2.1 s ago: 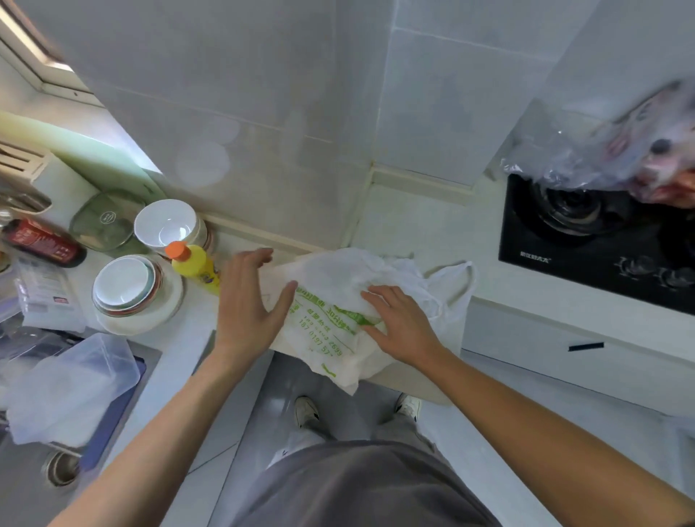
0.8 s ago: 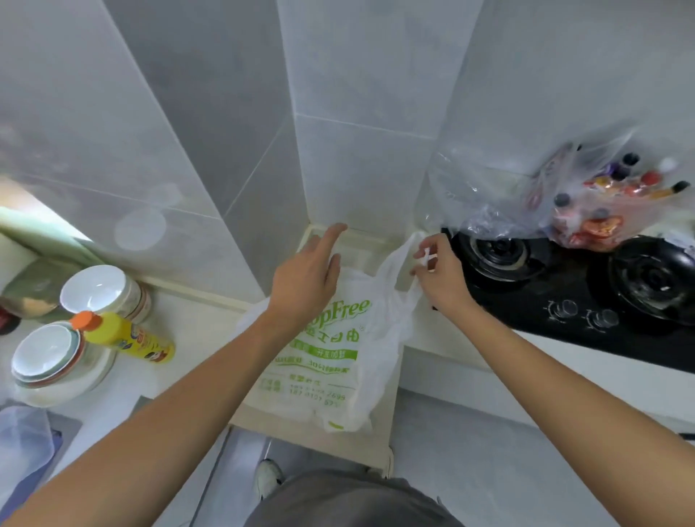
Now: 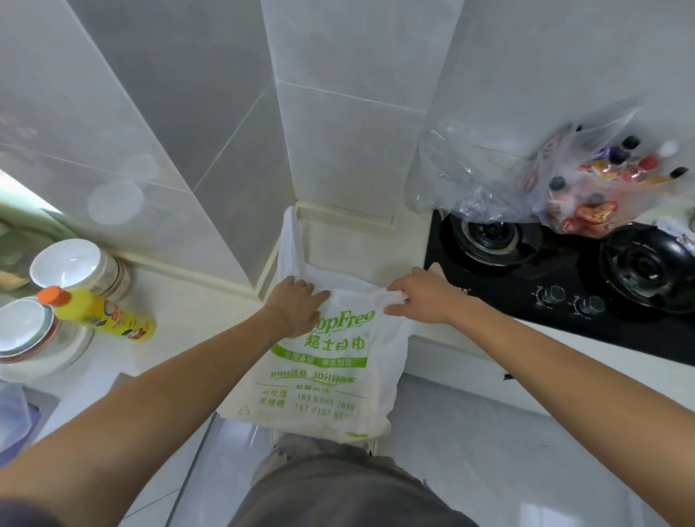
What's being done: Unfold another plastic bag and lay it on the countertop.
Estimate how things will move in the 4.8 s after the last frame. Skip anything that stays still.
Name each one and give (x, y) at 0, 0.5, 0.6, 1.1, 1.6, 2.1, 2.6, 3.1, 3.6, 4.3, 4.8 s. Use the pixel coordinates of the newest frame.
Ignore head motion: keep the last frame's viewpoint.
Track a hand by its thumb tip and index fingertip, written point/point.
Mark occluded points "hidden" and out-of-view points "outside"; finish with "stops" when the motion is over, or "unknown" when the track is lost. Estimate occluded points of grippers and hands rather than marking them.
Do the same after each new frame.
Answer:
white plastic bag with green print: (324, 353) (312, 360) (308, 360) (300, 360) (299, 357) (326, 336) (342, 278) (342, 286) (337, 290) (344, 292) (349, 254)
left hand: (320, 310)/(325, 286) (314, 304)/(302, 302) (313, 301)/(306, 294) (312, 304)/(290, 307) (285, 323)/(284, 323) (275, 332)/(303, 292) (296, 300)/(308, 228) (298, 303)/(313, 249) (296, 302)/(313, 256) (305, 269)/(279, 284) (294, 258)/(294, 196)
right hand: (383, 306)/(386, 292) (388, 325)/(399, 333) (382, 320)/(393, 332) (359, 326)/(358, 334) (364, 335)/(376, 340) (382, 308)/(414, 326) (411, 309)/(396, 258) (405, 319)/(389, 259) (396, 304)/(381, 277) (399, 295)/(394, 252) (407, 292)/(410, 219)

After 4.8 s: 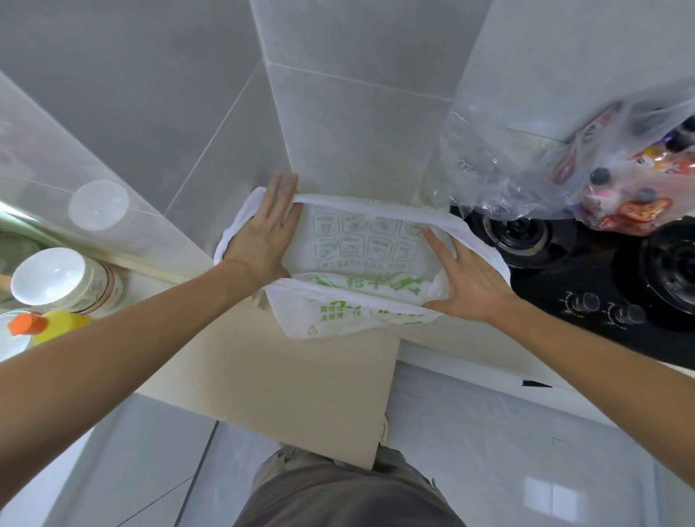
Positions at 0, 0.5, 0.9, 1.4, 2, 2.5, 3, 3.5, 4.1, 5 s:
white plastic bag with green print: (356, 266) (365, 323) (369, 330) (372, 327) (365, 287) (361, 293) (358, 289) (355, 284) (354, 302) (356, 288)
left hand: (295, 271)/(293, 200) (298, 330)/(315, 290) (323, 319)/(313, 313) (330, 341)/(317, 291) (326, 309)/(332, 287) (319, 331)/(336, 276) (320, 335)/(332, 266) (319, 323)/(335, 283) (331, 334)/(322, 278) (325, 323)/(328, 277)
right hand: (422, 309)/(427, 227) (415, 342)/(418, 277) (417, 312)/(431, 324) (425, 336)/(412, 284) (399, 317)/(408, 258) (410, 332)/(392, 281) (405, 311)/(385, 277) (394, 318)/(399, 277) (396, 343)/(397, 301) (392, 326)/(393, 266)

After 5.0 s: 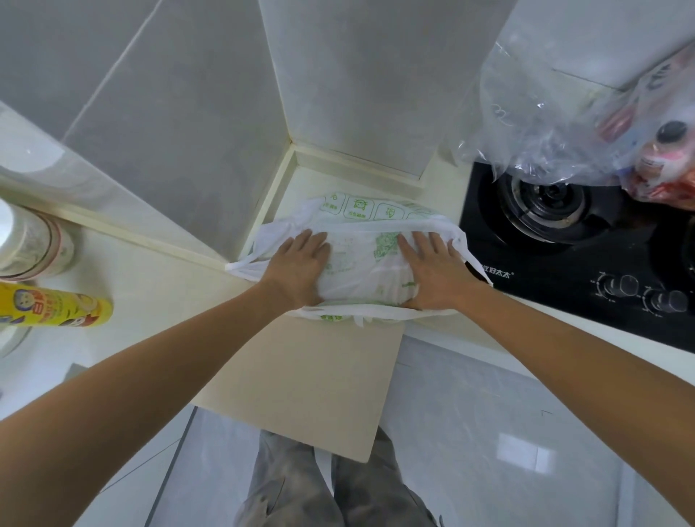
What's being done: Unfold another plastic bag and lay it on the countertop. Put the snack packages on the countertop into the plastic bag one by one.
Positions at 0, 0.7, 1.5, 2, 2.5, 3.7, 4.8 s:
white plastic bag with green print: (358, 259) (359, 233) stops
left hand: (320, 298)/(324, 244) (319, 269)/(323, 211) (332, 273)/(327, 213) (358, 286)/(347, 228) (565, 381)/(563, 305) outside outside
right hand: (397, 304)/(403, 234) (396, 281)/(403, 213) (393, 273)/(408, 219) (418, 284)/(442, 233) (621, 401)/(679, 354) outside outside

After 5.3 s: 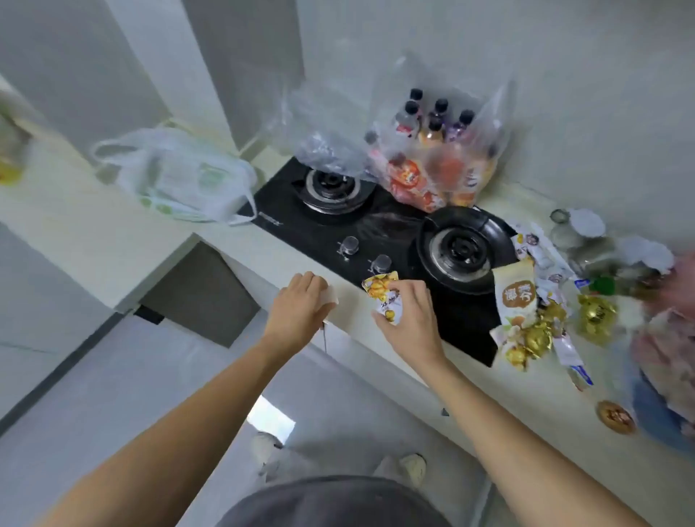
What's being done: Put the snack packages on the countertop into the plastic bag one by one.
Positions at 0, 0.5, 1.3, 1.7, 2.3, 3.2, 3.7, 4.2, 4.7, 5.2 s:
small white square packet: (329, 296) (169, 219) (180, 179) (178, 181) stops
yellow and white snack packet: (384, 296) (210, 220) (202, 181) (205, 183) stops
small packet with blue label: (580, 376) (580, 376) (580, 376) (580, 376) (580, 376) (580, 376) (515, 367) (434, 356) (330, 342) (152, 280)
small cup with orange lid: (615, 416) (615, 416) (615, 416) (615, 416) (615, 416) (615, 416) (615, 415) (607, 400) (383, 324) (211, 283)
left hand: (333, 300)/(322, 290) (163, 221)/(153, 217) (168, 175)/(172, 167) (161, 174)/(173, 161) (326, 288)/(349, 263) (569, 391)/(589, 374) (573, 387)/(589, 383) (560, 382)/(561, 369) (332, 344)/(329, 323) (158, 286)/(157, 272)
right hand: (376, 317)/(388, 291) (195, 235)/(205, 210) (187, 187)/(202, 175) (196, 192)/(221, 183) (348, 322)/(380, 313) (592, 433)/(631, 433) (614, 424)/(631, 409) (616, 403)/(616, 396) (390, 325)/(391, 317) (214, 279)/(218, 275)

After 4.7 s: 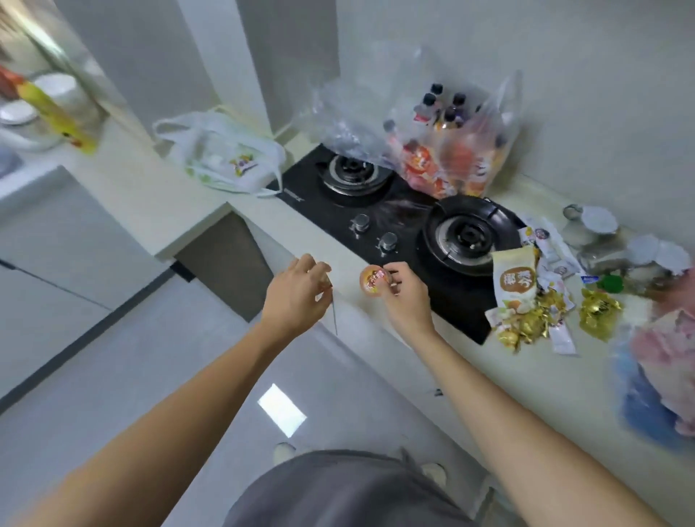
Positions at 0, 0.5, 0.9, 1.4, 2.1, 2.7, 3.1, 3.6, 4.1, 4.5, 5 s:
small packet with blue label: (325, 286) (195, 225) hidden hidden (212, 146) stops
small cup with orange lid: (375, 279) (232, 231) (228, 174) (224, 145) hidden hidden hidden hidden hidden hidden hidden
large cream snack pouch with brown logo: (516, 279) (516, 279) (516, 279) (516, 279) (516, 279) (516, 279) (516, 279) (517, 272) (492, 286) (490, 288) (368, 235)
gold foil snack packet: (531, 325) (531, 325) (531, 325) (531, 325) (531, 325) (531, 325) (531, 325) (531, 325) (551, 336) (559, 330) (446, 242)
left hand: (326, 288)/(326, 271) (190, 226)/(191, 217) (186, 172)/(188, 166) (201, 138)/(209, 136) (227, 137)/(239, 130) (336, 242)/(356, 223) (429, 289)/(450, 270) (510, 313)/(543, 299) (513, 320)/(549, 300) (520, 321)/(527, 292) (407, 252)/(397, 222)
right hand: (380, 280)/(382, 273) (236, 228)/(239, 225) (230, 171)/(236, 168) (227, 146)/(231, 143) (246, 153)/(262, 149) (358, 278)/(387, 273) (445, 330)/(477, 329) (525, 336)/(552, 323) (538, 349)/(548, 330) (550, 332)/(560, 327) (440, 257)/(447, 238)

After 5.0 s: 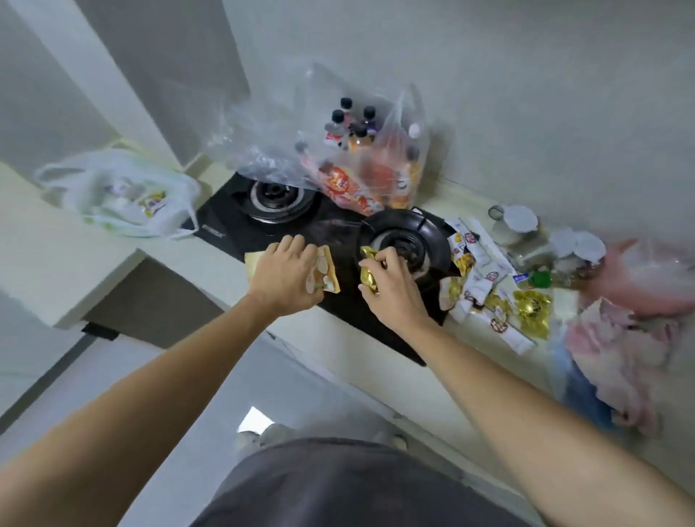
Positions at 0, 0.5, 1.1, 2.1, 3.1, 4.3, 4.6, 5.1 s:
large cream snack pouch with brown logo: (291, 269) (76, 280) (99, 208) (134, 196) stops
gold foil snack packet: (369, 269) (154, 256) (143, 196) (163, 192) stops
yellow and white snack packet: (449, 354) (449, 354) (449, 354) (449, 354) (449, 354) (461, 368) (459, 364) (378, 349)
white stick sachet with red logo: (506, 330) (506, 330) (506, 330) (506, 330) (506, 330) (506, 330) (485, 331) (431, 350)
left hand: (325, 291)/(312, 259) (85, 287)/(65, 267) (94, 202)/(92, 184) (68, 186)/(93, 171) (256, 367)/(289, 338) (455, 377)/(476, 354) (461, 378)/(455, 350) (379, 365)/(373, 336)
right hand: (363, 288)/(366, 267) (149, 276)/(144, 255) (136, 207)/(142, 190) (89, 195)/(121, 192) (282, 401)/(326, 395) (495, 340)/(514, 325) (488, 348)/(497, 349) (430, 365)/(436, 372)

